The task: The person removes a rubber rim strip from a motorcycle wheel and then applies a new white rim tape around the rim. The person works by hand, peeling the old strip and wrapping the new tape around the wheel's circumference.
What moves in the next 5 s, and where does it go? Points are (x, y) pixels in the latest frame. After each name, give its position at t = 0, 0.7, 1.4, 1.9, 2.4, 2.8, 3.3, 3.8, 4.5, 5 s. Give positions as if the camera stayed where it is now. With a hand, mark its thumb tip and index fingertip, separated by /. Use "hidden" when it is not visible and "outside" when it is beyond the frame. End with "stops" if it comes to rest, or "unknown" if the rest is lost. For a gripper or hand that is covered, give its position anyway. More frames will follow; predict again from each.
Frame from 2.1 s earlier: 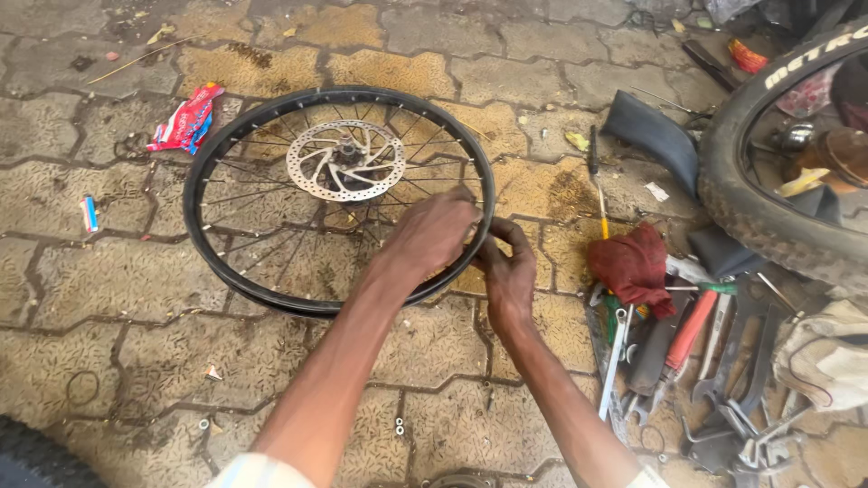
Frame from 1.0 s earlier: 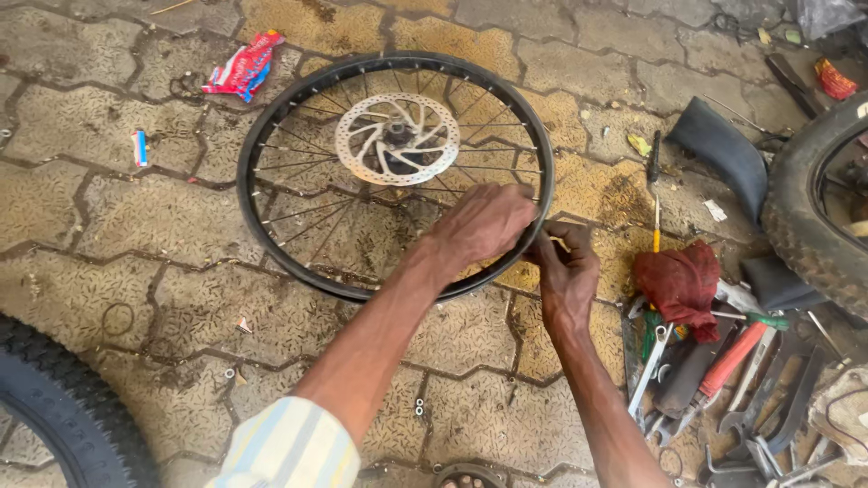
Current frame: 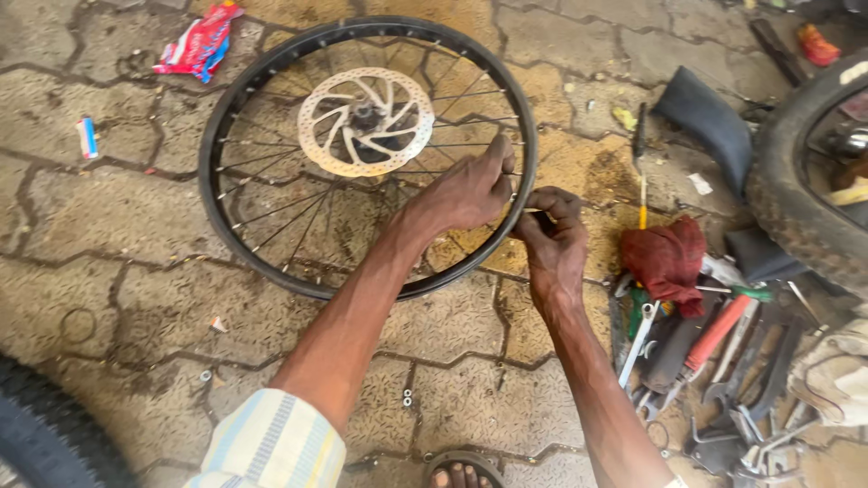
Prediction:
left hand: (494, 191)/(497, 171) (515, 212)/(509, 157) (497, 198)/(503, 171) (495, 202)/(502, 167) (494, 177)/(501, 170) (506, 184)/(498, 185) (511, 191)/(500, 192) (501, 186)/(498, 183) stops
right hand: (518, 216)/(518, 205) (517, 223)/(522, 206) (513, 228)/(518, 210) (514, 220)/(519, 215) (520, 221)/(520, 213) (509, 228)/(513, 219) (514, 221)/(513, 215) (505, 227)/(509, 219) (503, 227)/(507, 217) (501, 234)/(509, 219)

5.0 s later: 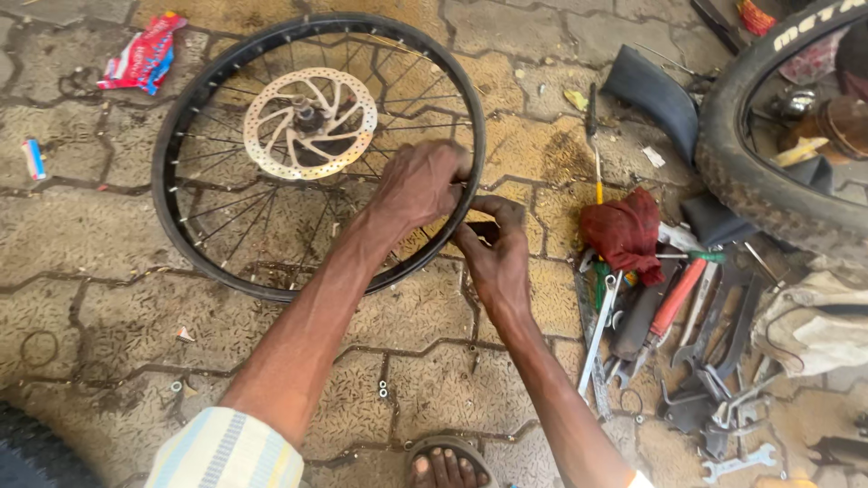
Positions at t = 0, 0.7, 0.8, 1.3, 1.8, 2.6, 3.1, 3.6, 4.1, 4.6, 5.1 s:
left hand: (454, 187)/(453, 183) (462, 183)/(455, 185) (463, 183)/(457, 182) (446, 188)/(455, 181) (442, 198)/(448, 201) (458, 202)/(455, 196) (451, 184)/(458, 183) (452, 177)/(448, 179) (450, 175)/(463, 164) (396, 248)/(421, 241) (417, 250)/(431, 232)
right hand: (457, 230)/(464, 213) (463, 227)/(463, 222) (456, 227)/(461, 225) (491, 212)/(490, 208) (479, 204)/(479, 198) (482, 203)/(480, 197) (475, 209)/(477, 204) (468, 216)/(467, 208) (474, 219)/(470, 212) (476, 209)/(475, 205) (476, 207)/(474, 198)

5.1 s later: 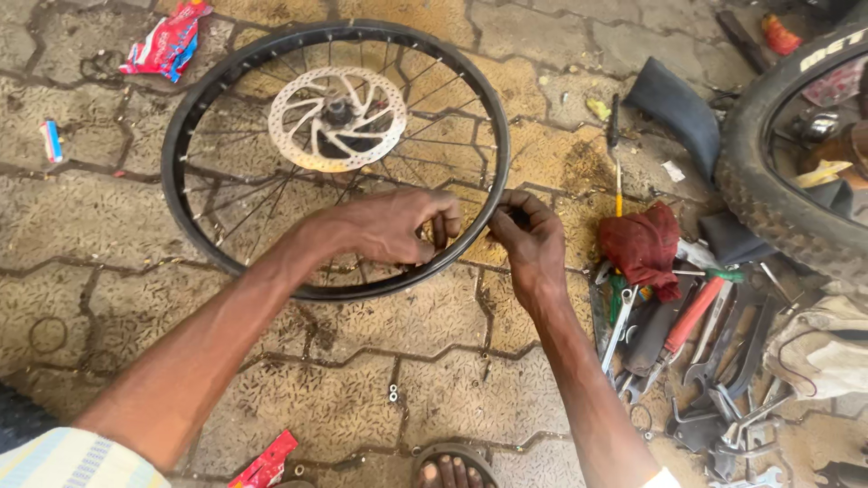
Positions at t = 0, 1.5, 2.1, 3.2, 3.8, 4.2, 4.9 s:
left hand: (433, 258)/(447, 240) (440, 229)/(437, 232) (443, 226)/(435, 227) (437, 227)/(450, 217) (420, 255)/(405, 249) (422, 260)/(432, 260) (448, 234)/(436, 232)
right hand: (494, 217)/(492, 208) (498, 194)/(496, 181) (493, 195)/(490, 183) (504, 196)/(501, 189) (505, 196)/(502, 186) (504, 196)/(500, 191) (498, 192)/(497, 182)

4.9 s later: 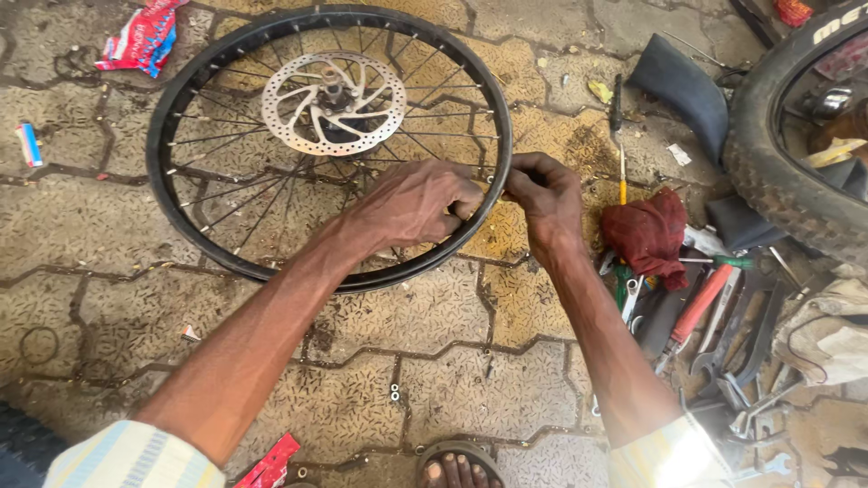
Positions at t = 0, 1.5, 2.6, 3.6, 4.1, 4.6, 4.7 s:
black spoked wheel with brake disc: (328, 146) (344, 141) (341, 145) (414, 138) (345, 143) stops
left hand: (455, 219)/(443, 217) (474, 210)/(469, 201) (452, 226)/(448, 227) (475, 229)/(484, 231) (444, 236)/(457, 206) (445, 236)/(456, 197) (448, 240)/(464, 201)
right hand: (505, 175)/(503, 165) (514, 187)/(511, 185) (511, 178)/(508, 173) (564, 182)/(564, 175) (516, 178)/(514, 172) (514, 172)/(514, 162) (517, 177)/(516, 169)

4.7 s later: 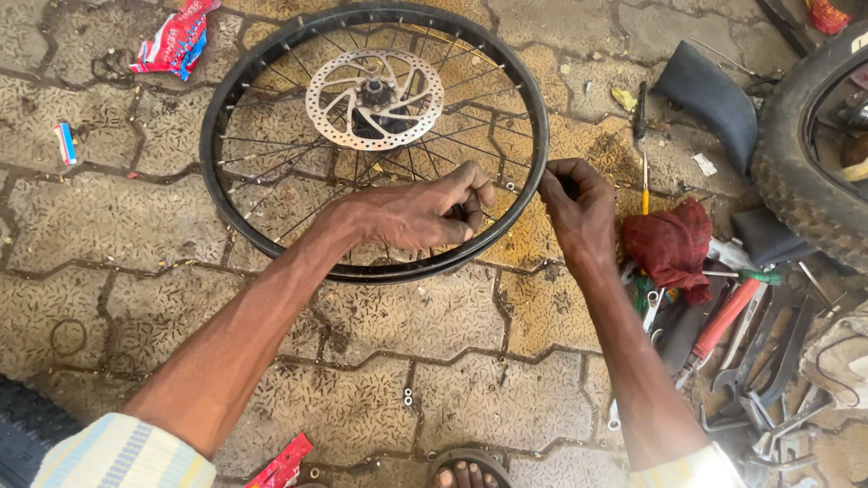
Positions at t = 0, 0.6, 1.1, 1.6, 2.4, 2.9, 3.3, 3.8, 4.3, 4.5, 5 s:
black spoked wheel with brake disc: (374, 141) (367, 138) (350, 135) (354, 132) (355, 133) (330, 123) (369, 94) (349, 107) (365, 103) (364, 95) (361, 94)
dark red rag: (667, 247) (667, 247) (667, 247) (774, 229) (710, 265) stops
round metal spoke key: hidden hidden hidden hidden hidden hidden (520, 207) (355, 165) (332, 138) (314, 130) (304, 131)
left hand: (471, 238)/(488, 199) (473, 230)/(481, 212) (498, 192)/(493, 198) (472, 213)/(489, 205) (498, 193)/(483, 171) (320, 232)/(229, 235) (258, 152)/(202, 118) (235, 145)/(215, 118) (239, 115)/(222, 86) (231, 131)/(215, 100) (227, 137)/(213, 110)
right hand: (540, 178)/(539, 170) (543, 178)/(541, 174) (530, 248)/(531, 235) (790, 262)/(772, 228) (629, 335)/(648, 336) (619, 330)/(628, 320) (533, 225)/(530, 196) (357, 201)/(345, 146) (334, 169)/(329, 112) (317, 164)/(312, 106) (308, 161)/(306, 104)

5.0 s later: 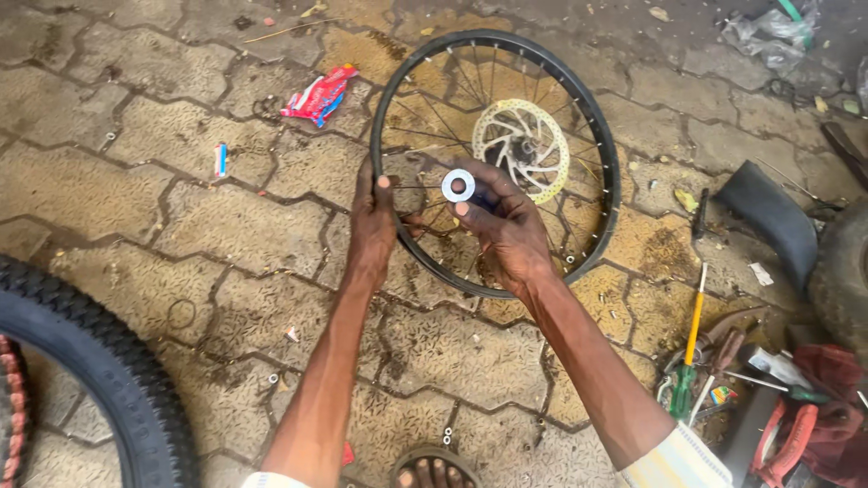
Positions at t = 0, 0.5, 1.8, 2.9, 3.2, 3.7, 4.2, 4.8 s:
black spoked wheel with brake disc: (495, 163) (484, 163) (475, 154) (479, 144) stops
round metal spoke key: (458, 186) (440, 177) (379, 159) (379, 163) (373, 152) (380, 154) (386, 164) (387, 161)
left hand: (386, 176)/(375, 153) (369, 175)/(361, 153) (354, 178)/(358, 156) (353, 171)/(360, 149) (357, 173)/(362, 155) (374, 183)/(370, 161) (380, 190)/(370, 165) (383, 191)/(373, 169)
right hand: (457, 209)/(465, 165) (431, 201)/(442, 156) (388, 146)/(381, 146) (383, 145)/(390, 146) (373, 150)/(370, 141) (382, 157)/(378, 151) (389, 145)/(394, 148) (387, 166)/(381, 156)

